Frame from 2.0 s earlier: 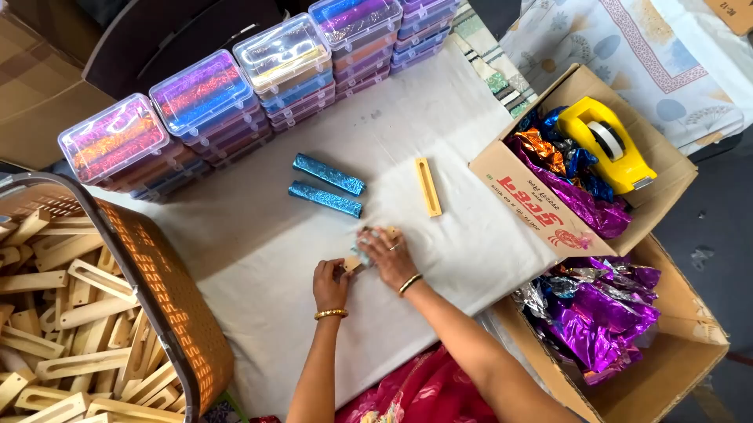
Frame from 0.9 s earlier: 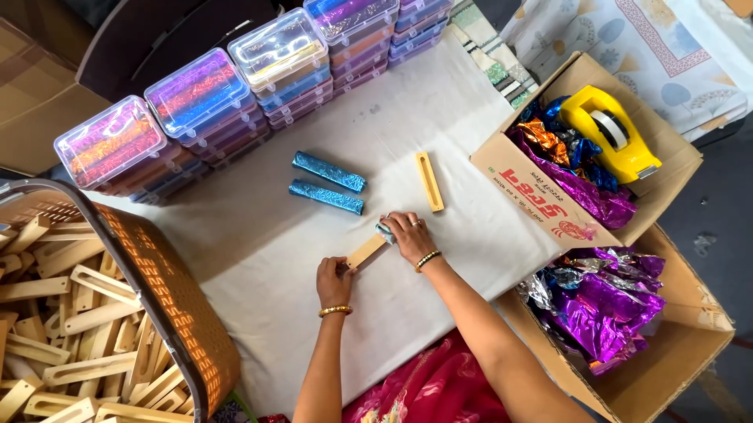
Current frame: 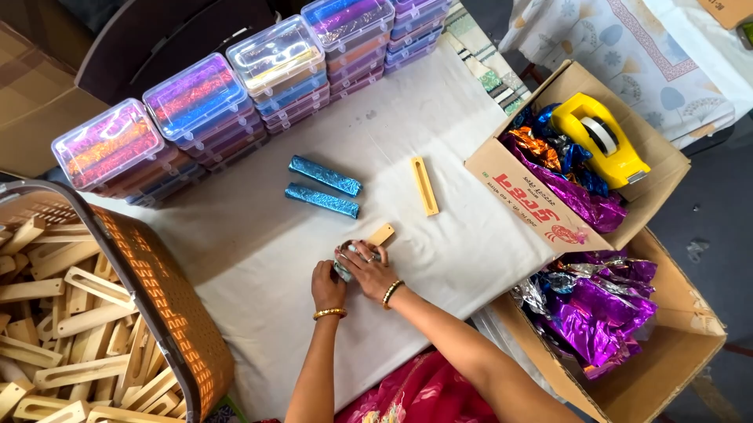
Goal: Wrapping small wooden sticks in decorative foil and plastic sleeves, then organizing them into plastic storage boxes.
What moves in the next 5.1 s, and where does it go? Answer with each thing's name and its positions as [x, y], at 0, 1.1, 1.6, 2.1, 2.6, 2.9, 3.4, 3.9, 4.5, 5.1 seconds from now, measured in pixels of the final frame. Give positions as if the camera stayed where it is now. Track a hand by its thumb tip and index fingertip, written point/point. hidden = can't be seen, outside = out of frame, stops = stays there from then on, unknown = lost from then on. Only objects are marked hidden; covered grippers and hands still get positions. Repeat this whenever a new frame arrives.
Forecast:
slotted wooden stick: [373, 242] [373, 246] [372, 253] [373, 254] [375, 252] [383, 246] [382, 248] [392, 247] [384, 247] [372, 256]
crumpled patterned cloth: [345, 266] [420, 244] [384, 243] [387, 244] [385, 246] [361, 268] [405, 242] [411, 219] [406, 238] [400, 238]
left hand: [339, 275]/[335, 268] [352, 262]/[346, 253] [361, 273]/[356, 255] [365, 275]/[359, 256] [363, 274]/[358, 257] [360, 274]/[359, 257] [373, 273]/[365, 260] [385, 266]/[379, 259] [387, 251]/[379, 231] [350, 263]/[351, 259]
right hand: [365, 270]/[339, 255] [415, 258]/[421, 225] [396, 242]/[384, 235] [399, 247]/[388, 238] [399, 247]/[388, 238] [372, 270]/[362, 261] [417, 248]/[403, 229] [415, 222]/[401, 215] [404, 244]/[388, 229] [402, 245]/[390, 232]

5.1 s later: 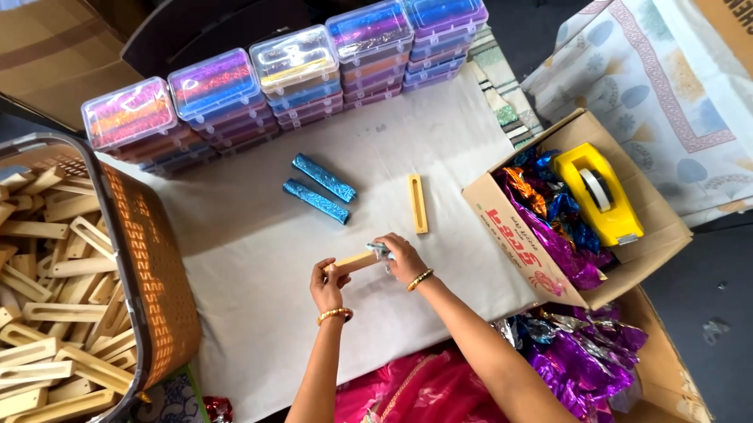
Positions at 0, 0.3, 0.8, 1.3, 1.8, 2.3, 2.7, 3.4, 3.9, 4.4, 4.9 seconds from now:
slotted wooden stick: [354, 262] [375, 260] [370, 264] [372, 262] [370, 260] [369, 257] [366, 255] [347, 274] [354, 273] stops
slotted wooden stick: [418, 203] [418, 203] [418, 203] [418, 203] [418, 203] [414, 205] [414, 238] [347, 268] [353, 267] stops
crumpled patterned cloth: [380, 250] [395, 236] [380, 253] [393, 253] [456, 231] [475, 244] stops
left hand: [332, 264]/[335, 260] [350, 273]/[346, 263] [360, 278]/[354, 269] [361, 279]/[355, 269] [348, 277]/[343, 264] [343, 270]/[343, 269] [345, 274]/[345, 259] [327, 285]/[322, 262] [327, 288]/[325, 271] stops
right hand: [386, 257]/[375, 242] [400, 245]/[393, 228] [389, 255]/[378, 239] [391, 267]/[400, 235] [451, 250]/[453, 220] [419, 228]/[424, 204] [439, 235]/[434, 233] [372, 266]/[361, 256] [377, 266]/[361, 250] [378, 266]/[368, 251] [379, 264]/[370, 249]

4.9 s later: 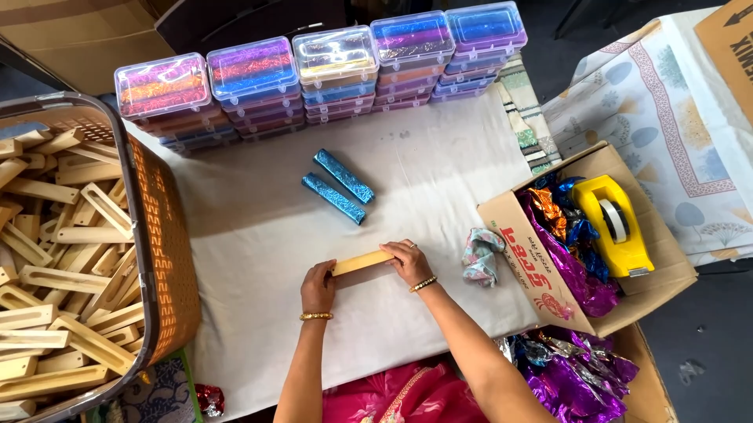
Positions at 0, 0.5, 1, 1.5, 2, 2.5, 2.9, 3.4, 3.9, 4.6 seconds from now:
slotted wooden stick: [362, 261] [362, 260] [424, 209] stops
orange and silver foil sheet: [551, 213] [551, 213] [551, 213] [551, 213] [551, 213] [551, 213] [551, 213] [555, 210] [613, 204] [398, 269]
crumpled blue foil sheet: [580, 228] [580, 228] [580, 228] [580, 228] [580, 228] [590, 219] [579, 211] stops
left hand: [330, 277]/[333, 261] [331, 276]/[334, 261] [394, 202]/[402, 192] [399, 201]/[407, 189] [405, 279]/[413, 258] [446, 299]/[452, 284] [466, 301]/[473, 287] [456, 304]/[461, 292] [495, 282]/[501, 261] [365, 264]/[358, 249]
right hand: [388, 260]/[381, 243] [393, 259]/[382, 245] [445, 224]/[449, 207] [453, 219]/[455, 201] [565, 204]/[567, 191] [609, 222]/[612, 214] [607, 226]/[599, 220] [569, 238]/[577, 217] [684, 209]/[688, 206] [423, 280]/[422, 263]

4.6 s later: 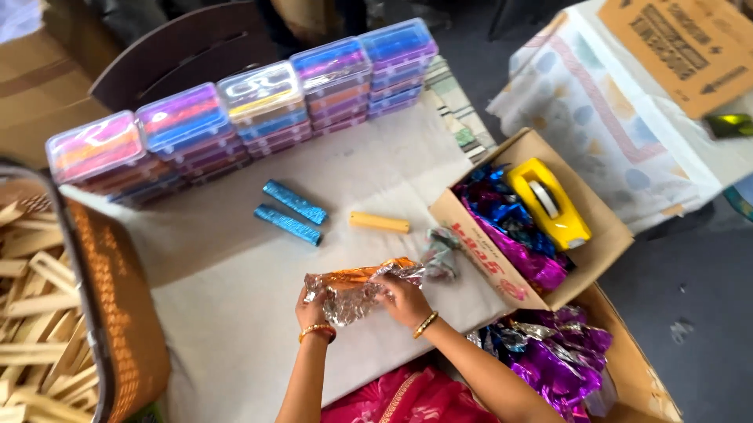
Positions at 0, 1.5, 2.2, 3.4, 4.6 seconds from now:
orange and silver foil sheet: [356, 290] [359, 305] [361, 303] [349, 295] [347, 304]
left hand: [325, 291]/[317, 277] [357, 318]/[339, 269] [356, 316]/[337, 270] [350, 315]/[312, 278] [306, 324]/[312, 321]
right hand: [377, 297]/[373, 280] [370, 256]/[370, 256] [385, 264]/[386, 257] [396, 245]/[393, 231] [398, 292]/[376, 293]

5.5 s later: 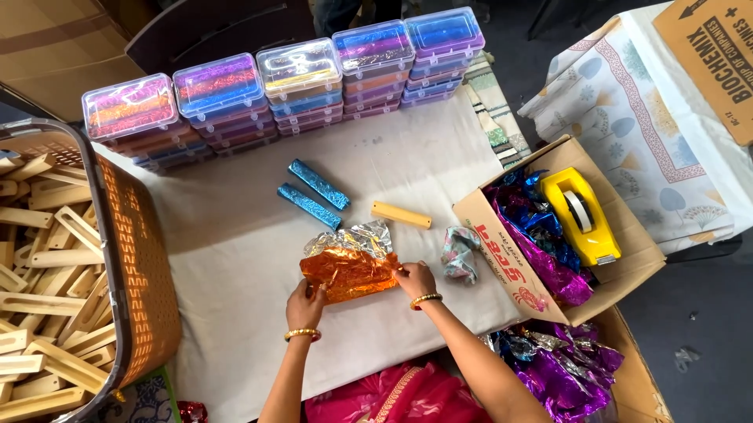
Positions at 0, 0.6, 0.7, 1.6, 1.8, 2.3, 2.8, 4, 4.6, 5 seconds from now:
slotted wooden stick: [401, 215] [401, 215] [401, 215] [401, 215] [401, 215] [401, 215] [401, 215] [402, 218] [385, 275] [375, 277]
orange and silver foil sheet: [349, 263] [348, 262] [347, 262] [348, 260] [348, 260] [349, 262] [368, 270] [373, 263] [382, 264] [372, 262]
left hand: [323, 286]/[312, 283] [316, 282]/[312, 290] [315, 284]/[309, 291] [358, 278]/[356, 253] [358, 279]/[355, 254] [359, 279]/[356, 254] [372, 298]/[373, 282] [354, 289]/[355, 269] [358, 288]/[350, 265] [358, 294]/[335, 263]
right hand: [393, 271]/[401, 273] [354, 287]/[347, 262] [352, 290]/[346, 259] [376, 230]/[384, 223] [380, 223]/[385, 220] [379, 241]/[390, 222] [405, 279]/[409, 279] [415, 232]/[417, 216] [406, 280]/[398, 261] [400, 275]/[388, 262]

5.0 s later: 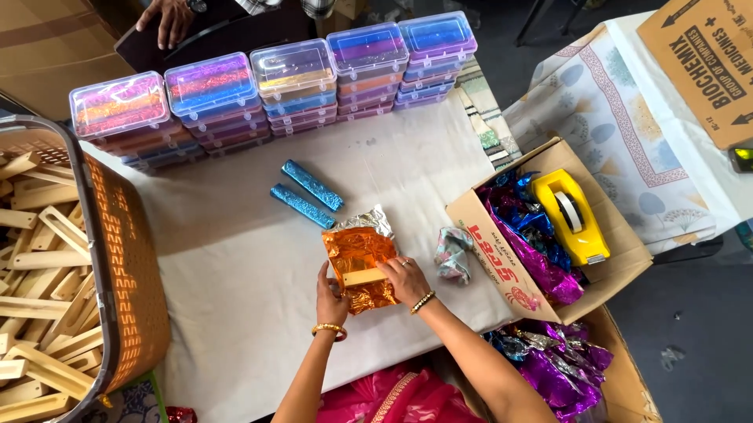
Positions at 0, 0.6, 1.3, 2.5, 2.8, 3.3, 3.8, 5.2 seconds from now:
left hand: [349, 293]/[326, 262] [351, 323]/[361, 302] [352, 294]/[350, 289] [350, 277]/[350, 274] [348, 274]/[349, 270] [346, 273]/[348, 270] [371, 280]/[372, 262] [367, 281]/[370, 269]
right hand: [391, 274]/[379, 261] [385, 284]/[374, 259] [397, 273]/[401, 268] [396, 267]/[400, 261] [395, 263]/[400, 259] [389, 282]/[383, 266] [395, 271]/[380, 258] [384, 256]/[392, 248]

